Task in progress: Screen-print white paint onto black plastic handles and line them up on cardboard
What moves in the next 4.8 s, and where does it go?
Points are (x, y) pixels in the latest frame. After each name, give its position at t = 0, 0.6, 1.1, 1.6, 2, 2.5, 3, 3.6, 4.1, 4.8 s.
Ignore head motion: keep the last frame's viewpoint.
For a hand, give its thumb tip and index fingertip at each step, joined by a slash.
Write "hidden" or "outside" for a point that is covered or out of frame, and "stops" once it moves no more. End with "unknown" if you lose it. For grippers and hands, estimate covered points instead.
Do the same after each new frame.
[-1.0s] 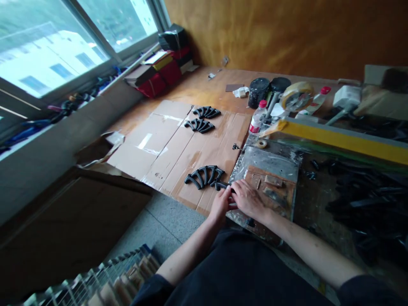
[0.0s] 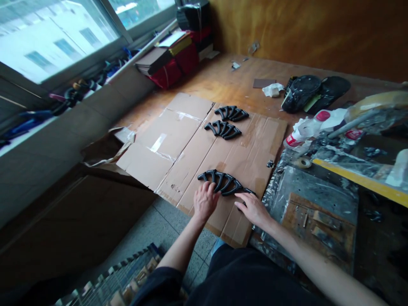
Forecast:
hinged aluminium printing screen: (363, 172) (363, 172) (363, 172) (363, 172) (363, 172) (363, 172) outside (315, 220) (322, 225) outside
small paint-covered squeegee: (400, 170) (400, 170) (400, 170) (400, 170) (400, 170) (400, 170) (400, 170) (354, 214) (338, 247) (402, 163)
bunch of black plastic handles: (220, 181) (217, 151) stops
black plastic handle: hidden hidden hidden hidden outside (318, 224) (320, 225) hidden hidden (328, 231)
roll of tan packing tape: (379, 107) (379, 107) (379, 107) (379, 107) (379, 107) (379, 107) (396, 113) (374, 107) (378, 107) outside
left hand: (220, 192)/(215, 185) (221, 165)/(217, 156) (227, 176)/(222, 164) (251, 205)/(248, 191) (247, 202)/(239, 194) (279, 188)/(274, 181) outside/(389, 208) (293, 219)/(286, 203) (295, 221)/(287, 205) (396, 200)/(383, 195)
right hand: (236, 202)/(234, 196) (283, 206)/(277, 201) outside outside outside (339, 245)/(324, 228) (321, 250)/(312, 237) (341, 219)/(339, 213) (341, 251)/(328, 245) (374, 227)/(374, 234)

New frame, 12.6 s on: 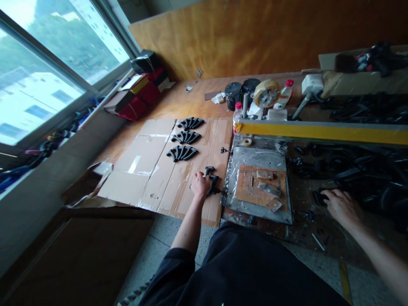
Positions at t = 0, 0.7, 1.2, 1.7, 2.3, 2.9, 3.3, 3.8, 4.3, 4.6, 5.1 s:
hinged aluminium printing screen: (306, 130) (306, 130) (306, 130) (306, 130) (272, 183) (271, 182) (272, 182) (334, 128) (323, 133) stops
small paint-covered squeegee: (277, 116) (277, 116) (277, 116) (277, 116) (277, 116) (266, 184) (266, 170) (274, 116) stops
black plastic handle: (208, 173) (180, 186) (188, 189) (190, 189) (193, 190) stops
black plastic handle: (323, 197) (324, 190) (260, 179) (263, 180) hidden hidden hidden (265, 181) (225, 192) (186, 197) (188, 194)
black plastic handle: hidden hidden hidden hidden hidden hidden hidden hidden hidden (324, 182) (266, 180)
left hand: (208, 176)/(205, 176) (186, 188)/(187, 188) (193, 195)/(192, 196) (215, 149)/(219, 146) (241, 184)/(237, 172) (240, 184)/(237, 175) (241, 183)/(237, 173) (235, 136)/(245, 136) (225, 187)/(228, 192) (192, 196)/(193, 205) (224, 139)/(230, 140)
right hand: (326, 200)/(321, 196) (325, 195)/(318, 187) (263, 181)/(256, 180) (252, 199)/(248, 188) (279, 157)/(281, 144) (272, 186)/(263, 187) (265, 176)/(259, 168) (287, 170)/(290, 172) (286, 187)/(280, 188) (326, 188)/(313, 178) (264, 182)/(270, 181)

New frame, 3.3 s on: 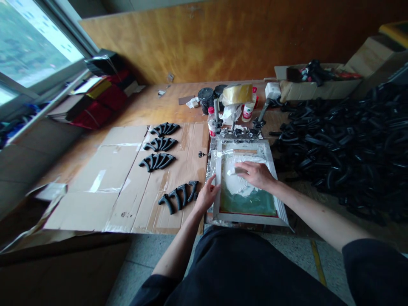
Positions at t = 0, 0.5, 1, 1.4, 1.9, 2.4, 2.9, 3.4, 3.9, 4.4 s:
hinged aluminium printing screen: (247, 180) (283, 129) (276, 133) (276, 133) (280, 135) (250, 180) (245, 179) (245, 180) (274, 144) (277, 134)
small paint-covered squeegee: (239, 170) (240, 120) (240, 120) (240, 120) (240, 120) (240, 120) (239, 185) (240, 182) (241, 125) (241, 125)
black plastic handle: hidden (242, 180) (204, 197) (164, 209) (165, 205) stops
black plastic handle: hidden hidden hidden (288, 174) (241, 179) hidden hidden hidden (241, 181) (207, 191)
left hand: (219, 185)/(215, 176) (204, 141)/(216, 140) (204, 191)/(207, 196) (172, 206)/(174, 216) (195, 145)/(203, 144) (216, 182)/(216, 175) (218, 187)/(216, 178) (218, 186)/(216, 177) (202, 140)/(216, 140) (214, 189)/(223, 194)
right hand: (240, 175)/(234, 168) (258, 167)/(261, 169) (259, 182)/(254, 184) (291, 178)/(281, 171) (241, 181)/(245, 180) (281, 153)/(280, 151) (246, 184)/(240, 187) (240, 184)/(236, 181) unknown

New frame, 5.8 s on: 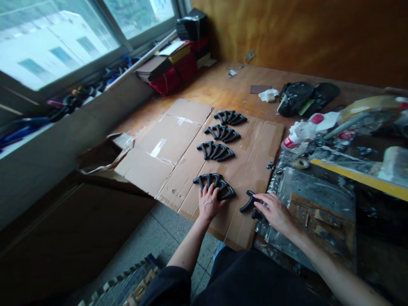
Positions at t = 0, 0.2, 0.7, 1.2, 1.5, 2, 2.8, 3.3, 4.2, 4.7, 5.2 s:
hinged aluminium printing screen: (363, 170) (363, 170) (363, 170) (363, 170) (363, 170) (363, 170) (324, 225) (311, 218) (396, 252) outside outside
small paint-covered squeegee: (394, 164) (394, 164) (394, 164) (394, 164) (394, 164) (394, 164) (394, 164) (349, 246) (403, 166) stops
black plastic handle: (228, 192) (215, 181) stops
black plastic handle: (222, 187) (211, 176) stops
black plastic handle: (216, 182) (206, 171) stops
black plastic handle: (208, 180) (199, 169) stops
black plastic handle: (200, 182) (192, 170) stops
black plastic handle: hidden hidden hidden hidden outside (346, 237) hidden hidden hidden (340, 232) (246, 196)
black plastic handle: hidden hidden hidden hidden hidden hidden hidden hidden hidden outside (381, 255)
roll of tan packing tape: (370, 110) (370, 110) (370, 110) (370, 110) (370, 110) (370, 110) (382, 104) (360, 112) (401, 106) (395, 119) (395, 119)
left hand: (224, 201)/(218, 188) (211, 188)/(208, 178) (243, 211)/(240, 201) (242, 201)/(237, 195) (240, 202)/(235, 196) (270, 190)/(266, 186) (330, 222)/(317, 210) (296, 217)/(289, 202) (338, 212)/(327, 206) (350, 236)/(338, 239) (251, 199)/(242, 198)
right hand: (256, 202)/(252, 197) (303, 201)/(296, 196) (387, 226)/(376, 214) (385, 260)/(377, 239) outside/(399, 237) (333, 233)/(341, 236) unknown

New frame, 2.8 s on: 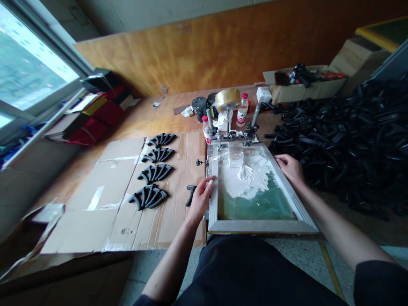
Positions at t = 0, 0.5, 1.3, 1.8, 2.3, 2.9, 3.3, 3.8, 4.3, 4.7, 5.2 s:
hinged aluminium printing screen: (252, 184) (244, 184) (256, 178) (267, 142) (267, 142) (270, 142) (246, 185) (245, 185) (247, 185) (263, 156) (262, 143)
small paint-covered squeegee: (236, 156) (238, 189) (234, 130) (234, 130) (234, 130) (234, 130) (234, 130) (241, 196) (233, 169) (234, 136) (234, 136)
black plastic handle: hidden hidden hidden (235, 183) (180, 195) stops
black plastic handle: hidden hidden hidden (280, 185) (278, 184) (238, 186) hidden hidden hidden (239, 186) (220, 198)
roll of tan packing tape: (228, 99) (229, 105) (227, 99) (227, 107) (227, 107) (227, 107) (228, 102) (229, 104) (228, 102) (227, 106) (228, 106)
left hand: (212, 181)/(214, 178) (218, 190)/(215, 182) (203, 172)/(213, 172) (229, 183)/(236, 189) (188, 195)/(184, 199) (197, 149)/(212, 148) (218, 193)/(214, 183) (219, 192)/(215, 185) (219, 191)/(213, 181) (192, 154)/(210, 154) (223, 196)/(231, 202)

